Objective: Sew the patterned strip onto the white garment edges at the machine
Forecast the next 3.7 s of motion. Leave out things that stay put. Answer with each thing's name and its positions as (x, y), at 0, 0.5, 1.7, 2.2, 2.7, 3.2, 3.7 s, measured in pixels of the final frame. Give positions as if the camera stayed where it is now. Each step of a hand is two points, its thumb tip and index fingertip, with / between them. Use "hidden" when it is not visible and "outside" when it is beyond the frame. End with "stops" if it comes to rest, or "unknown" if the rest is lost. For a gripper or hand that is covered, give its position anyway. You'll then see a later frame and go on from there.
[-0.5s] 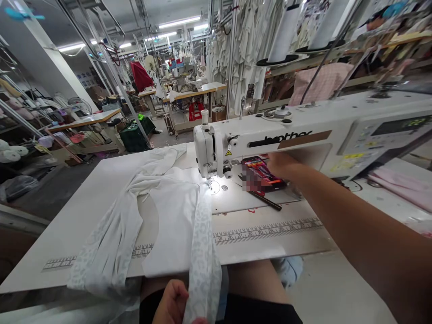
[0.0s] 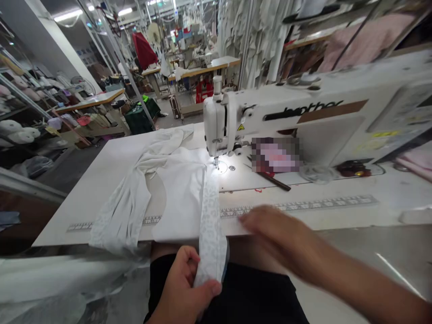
white garment with patterned trim: (165, 193) (166, 205) (174, 204) (175, 201) (178, 194) (173, 193) (174, 184)
left hand: (218, 279)/(196, 266) (228, 315)/(203, 284) (210, 169)/(206, 173) (208, 164)/(205, 168) (231, 220)/(229, 196) (231, 217)/(234, 204) (227, 215)/(232, 202)
right hand: (256, 225)/(241, 221) outside unknown

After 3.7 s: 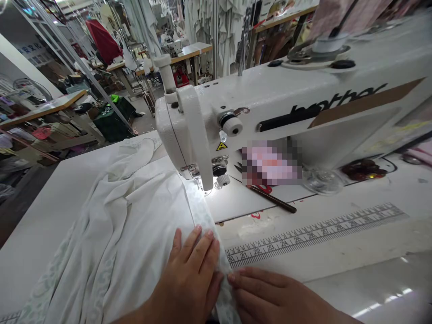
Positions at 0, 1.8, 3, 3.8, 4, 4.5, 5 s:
white garment with patterned trim: (135, 234) (126, 240) (135, 252) (129, 234) (130, 226) (133, 232) (129, 216)
left hand: (217, 271)/(222, 245) (195, 275)/(198, 247) (170, 208)/(168, 189) (215, 252)/(219, 232) (210, 238)/(215, 225) (227, 282)/(228, 290) (217, 255)/(221, 259)
right hand: (249, 318)/(234, 312) (222, 316)/outside outside (251, 317)/(228, 304) (241, 296)/(224, 287) (246, 302)/(228, 282) (233, 264)/(222, 256)

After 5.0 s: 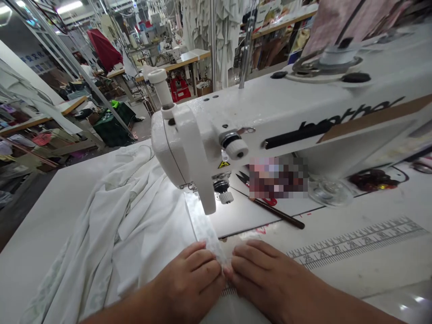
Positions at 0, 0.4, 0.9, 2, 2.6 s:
white garment with patterned trim: (125, 234) (122, 212) (119, 193) (114, 199) (106, 252)
left hand: (220, 279)/(225, 282) (203, 237)/(213, 238) (191, 203)/(190, 208) (190, 201)/(189, 205) (128, 213)/(135, 208)
right hand: (239, 291)/(225, 279) (223, 245)/(218, 246) (211, 220)/(211, 219) (221, 224)/(213, 224) (205, 234)/(202, 231)

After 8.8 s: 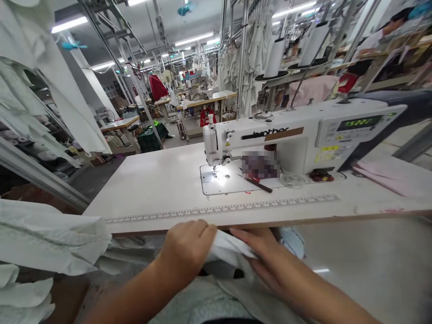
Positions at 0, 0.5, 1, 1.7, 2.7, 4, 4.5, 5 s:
white garment with patterned trim: (216, 283) (201, 273) (208, 237) (197, 216) (204, 217) (210, 202) stops
left hand: (206, 234)/(212, 237) (125, 206)/(123, 195) (200, 197)/(205, 186) (205, 191)/(205, 195) (212, 180)/(214, 183) (212, 180)/(217, 183) stops

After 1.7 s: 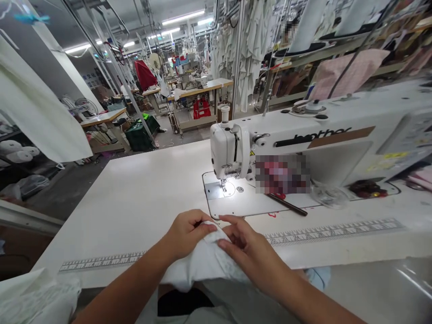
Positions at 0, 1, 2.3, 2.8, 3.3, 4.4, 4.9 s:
white garment with patterned trim: (209, 274) (214, 259) (221, 234) (225, 237) (222, 237) (214, 250) (221, 308)
left hand: (216, 226)/(216, 230) (220, 197)/(222, 202) (220, 197)/(227, 201) (221, 196)/(226, 200) (219, 196)/(226, 198) (219, 251)/(221, 226) (186, 247)/(186, 242)
right hand: (222, 238)/(217, 218) (228, 214)/(228, 215) (231, 210)/(228, 204) (230, 212)/(229, 203) (233, 212)/(229, 202) (283, 298)/(272, 291) unknown

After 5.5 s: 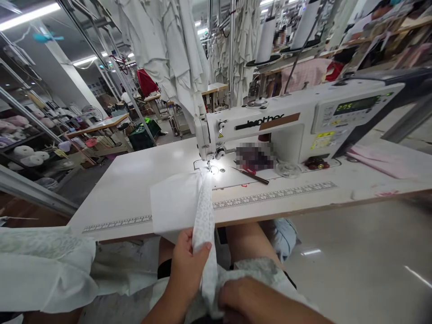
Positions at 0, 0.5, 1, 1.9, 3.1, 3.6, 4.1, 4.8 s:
white garment with patterned trim: (201, 248) (200, 242) (197, 228) (198, 234) (200, 210) (197, 206) (193, 199) (194, 183)
left hand: (211, 238)/(201, 232) (216, 252)/(195, 242) (219, 255)/(199, 245) (207, 217)/(204, 208) (214, 180)/(219, 177) (226, 204)/(231, 196) (223, 200)/(231, 196) (210, 173)/(211, 175)
right hand: (228, 309)/(225, 319) (255, 163)/(251, 157) (228, 238)/(220, 238) (250, 283)/(235, 279) unknown

